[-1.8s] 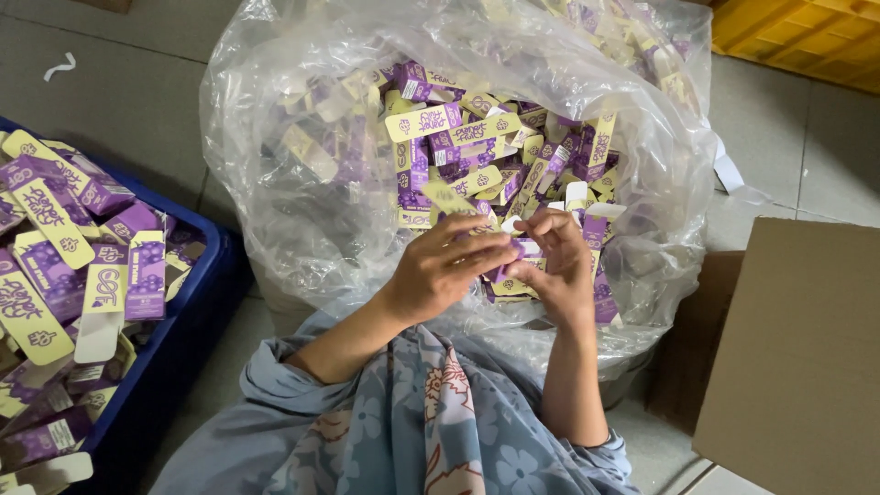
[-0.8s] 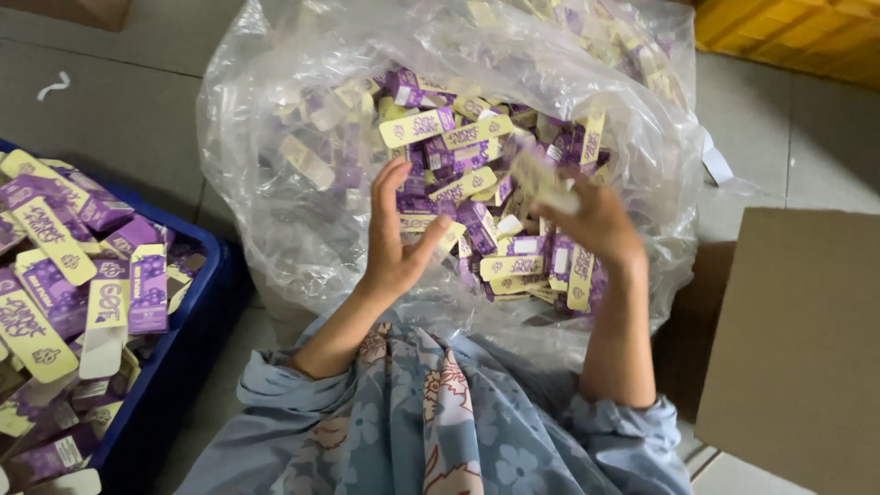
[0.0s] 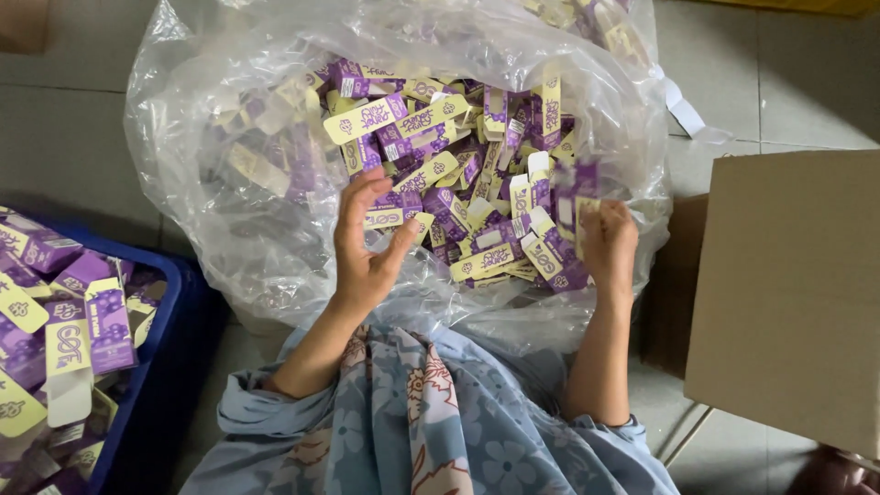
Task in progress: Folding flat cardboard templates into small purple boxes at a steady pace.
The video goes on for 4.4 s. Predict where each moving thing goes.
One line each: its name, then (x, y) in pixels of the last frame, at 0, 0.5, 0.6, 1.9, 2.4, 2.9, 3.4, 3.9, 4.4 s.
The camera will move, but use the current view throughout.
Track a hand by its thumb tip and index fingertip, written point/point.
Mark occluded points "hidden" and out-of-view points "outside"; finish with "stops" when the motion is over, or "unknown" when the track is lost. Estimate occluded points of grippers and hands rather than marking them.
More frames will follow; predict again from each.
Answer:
purple and yellow carton: (582, 206) (389, 237) (381, 243) (394, 237) (420, 264) (426, 273) (455, 275) (459, 278) (453, 266)
left hand: (413, 219)/(389, 180) (456, 243)/(444, 215) (455, 249)/(440, 216) (448, 236)/(440, 200) (444, 262)/(448, 205) (470, 279)/(443, 194) (474, 296)/(458, 230) (475, 298)/(453, 242) (483, 281)/(451, 221)
right hand: (589, 210)/(587, 227) (424, 258)/(439, 210) (414, 273)/(430, 212) (436, 257)/(453, 230) (462, 243)/(466, 201) (471, 255)/(475, 214) (477, 275)/(498, 239) (484, 276)/(512, 251) (480, 258)/(510, 238)

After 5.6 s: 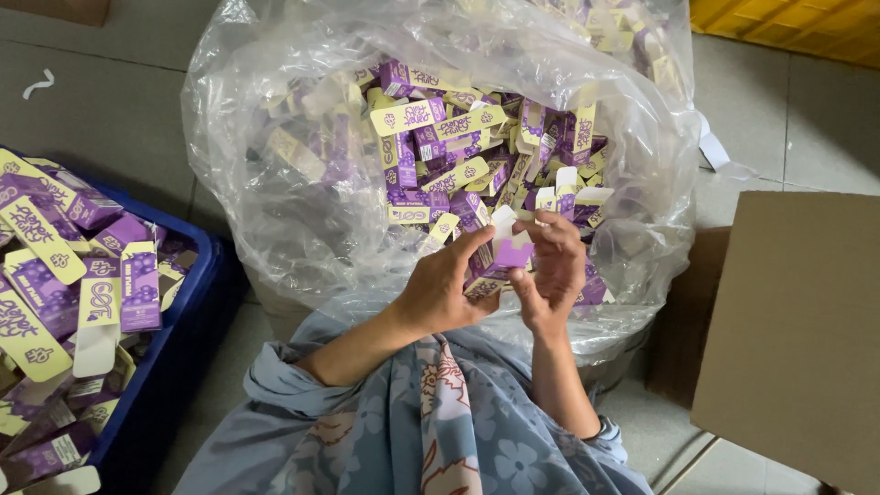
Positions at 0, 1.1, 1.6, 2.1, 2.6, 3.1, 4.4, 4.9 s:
purple and yellow carton: (506, 253) (504, 254) (509, 249) (504, 254) (514, 274) (520, 278) (509, 274) (508, 271)
left hand: (498, 293)/(490, 229) (502, 289)/(509, 249) (514, 295)/(495, 216) (499, 294)/(494, 211) (509, 310)/(525, 237) (504, 305)/(524, 278) (479, 274)/(509, 266) (483, 265)/(516, 265)
right hand: (510, 268)/(541, 230) (512, 277)/(507, 219) (498, 253)/(495, 222) (503, 263)/(516, 225) (518, 280)/(525, 257) (521, 300)/(523, 270) (505, 303)/(517, 270) (526, 290)/(522, 281)

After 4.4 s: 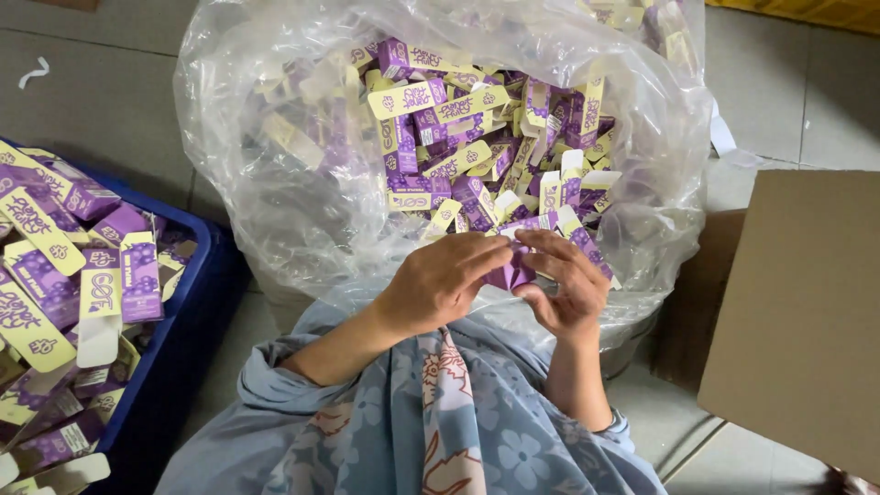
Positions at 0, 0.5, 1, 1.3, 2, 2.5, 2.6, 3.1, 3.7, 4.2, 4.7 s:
purple and yellow carton: (512, 264) (510, 262) (507, 258) (500, 245) (500, 247) (502, 240) (501, 237) (474, 219) (493, 236) (494, 235) (513, 113)
purple and yellow carton: (587, 249) (587, 249) (587, 249) (587, 249) (587, 249) (587, 249) (587, 249) (587, 249) (587, 249) (587, 249) (608, 253)
left hand: (481, 264)/(512, 256) (486, 255)/(519, 255) (491, 251)/(528, 257) (480, 232)/(513, 237) (482, 234)/(519, 242) (476, 231)/(508, 228) (472, 231)/(504, 223) (459, 189)/(458, 179) (465, 215)/(478, 229) (503, 284)/(494, 215) (488, 250)/(473, 201)
right hand: (508, 294)/(520, 260) (530, 281)/(525, 272) (516, 273)/(524, 269) (505, 252)/(525, 245) (512, 248)/(517, 242) (515, 240)/(518, 240) (513, 244)/(512, 236) (532, 236)/(529, 199) (482, 254)/(498, 218) (494, 251)/(492, 231) (571, 235)/(584, 223)

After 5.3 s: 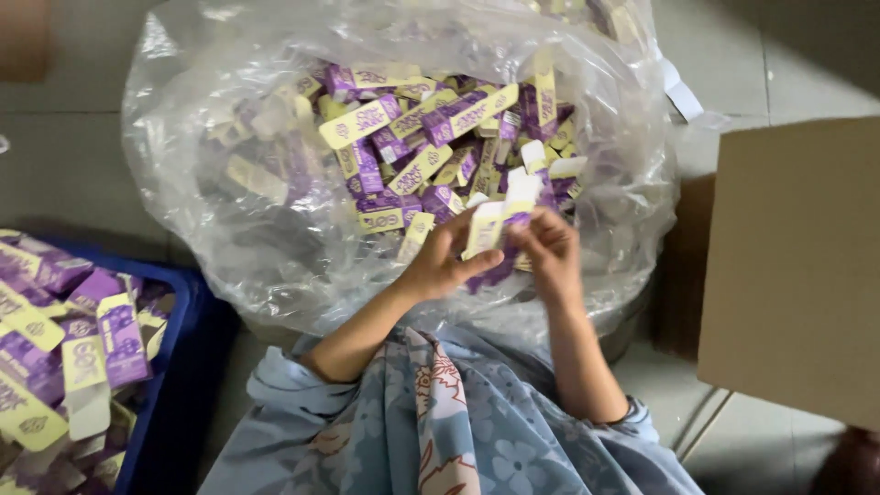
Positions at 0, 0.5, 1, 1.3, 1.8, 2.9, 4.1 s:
purple and yellow carton: (499, 239) (441, 255) (450, 248) (434, 222) (450, 224) (447, 216) (459, 234)
left hand: (500, 261)/(497, 207) (483, 275)/(489, 259) (470, 291)/(473, 258) (470, 231)/(441, 252) (445, 243)/(437, 255) (457, 228)/(440, 178) (467, 252)/(469, 225)
right hand: (505, 224)/(512, 227) (477, 231)/(465, 207) (492, 246)/(498, 250) (481, 232)/(489, 186) (470, 228)/(481, 233) (467, 217)/(471, 191) (472, 237)/(484, 219)

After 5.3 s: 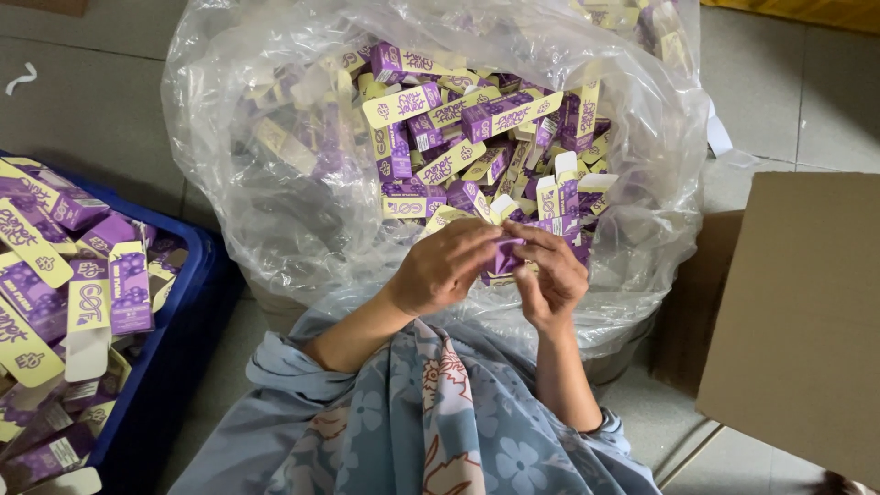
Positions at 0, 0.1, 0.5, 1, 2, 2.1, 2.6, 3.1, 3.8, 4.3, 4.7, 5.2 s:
purple and yellow carton: (503, 252) (500, 249) (500, 245) (504, 246) (499, 238) (499, 240) (498, 235) (502, 240) (391, 118) (418, 75) stops
purple and yellow carton: (557, 195) (557, 195) (557, 195) (557, 195) (557, 195) (557, 195) (557, 195) (557, 195) (563, 199) (551, 213) (526, 234) (482, 226)
left hand: (484, 253)/(501, 249) (483, 247)/(501, 237) (482, 242)/(502, 235) (486, 244)/(509, 246) (489, 245)/(511, 246) (481, 243)/(503, 243) (471, 233)/(494, 218) (497, 258)/(500, 215) (406, 109)/(355, 72) (486, 218)/(486, 195) (530, 277)/(543, 214) (494, 241)/(476, 220)
right hand: (514, 264)/(512, 253) (501, 267)/(507, 244) (500, 265)/(505, 250) (511, 260)/(512, 259) (507, 246)/(522, 238) (502, 255)/(508, 249) (493, 255)/(516, 217) (488, 262)/(520, 222) (543, 226)/(568, 206) (580, 198)/(577, 201) (542, 236)/(539, 239) (463, 257)/(476, 258)

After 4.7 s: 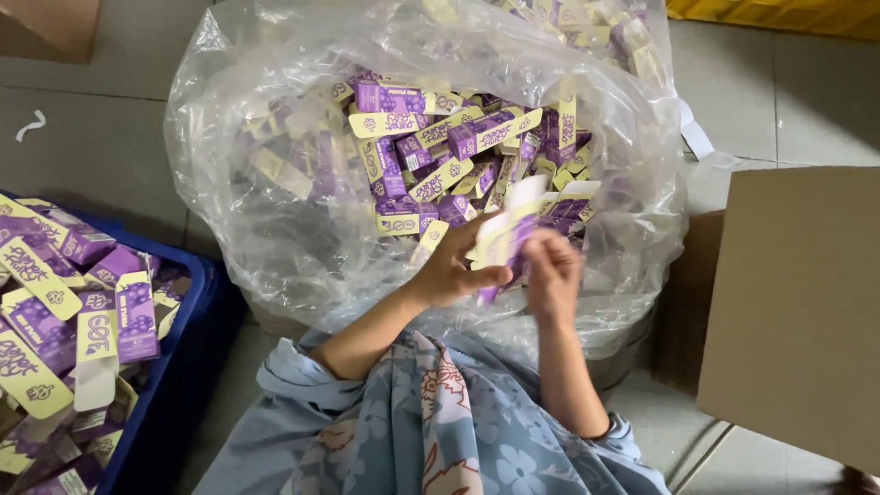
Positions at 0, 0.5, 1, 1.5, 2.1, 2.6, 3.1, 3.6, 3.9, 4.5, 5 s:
purple and yellow carton: (506, 241) (467, 236) (500, 228) (487, 249) (494, 254) (499, 268) (501, 282) (505, 272) (500, 272) (497, 274) (491, 265)
left hand: (514, 282)/(523, 222) (480, 251)/(463, 232) (440, 210)/(434, 170) (504, 294)/(507, 264) (501, 285)/(493, 221) (501, 299)/(489, 242) (505, 313)/(506, 264) (501, 298)/(507, 275) (496, 291)/(506, 277) (503, 296)/(507, 272) (492, 284)/(497, 281)
right hand: (526, 243)/(523, 247) (451, 268)/(464, 268) (510, 241)/(530, 222) (487, 247)/(526, 194) (497, 265)/(530, 217) (495, 277)/(527, 257) (508, 294)/(524, 282) (520, 291)/(531, 276) (517, 294)/(530, 266) (508, 294)/(517, 271) (507, 285)/(505, 283)

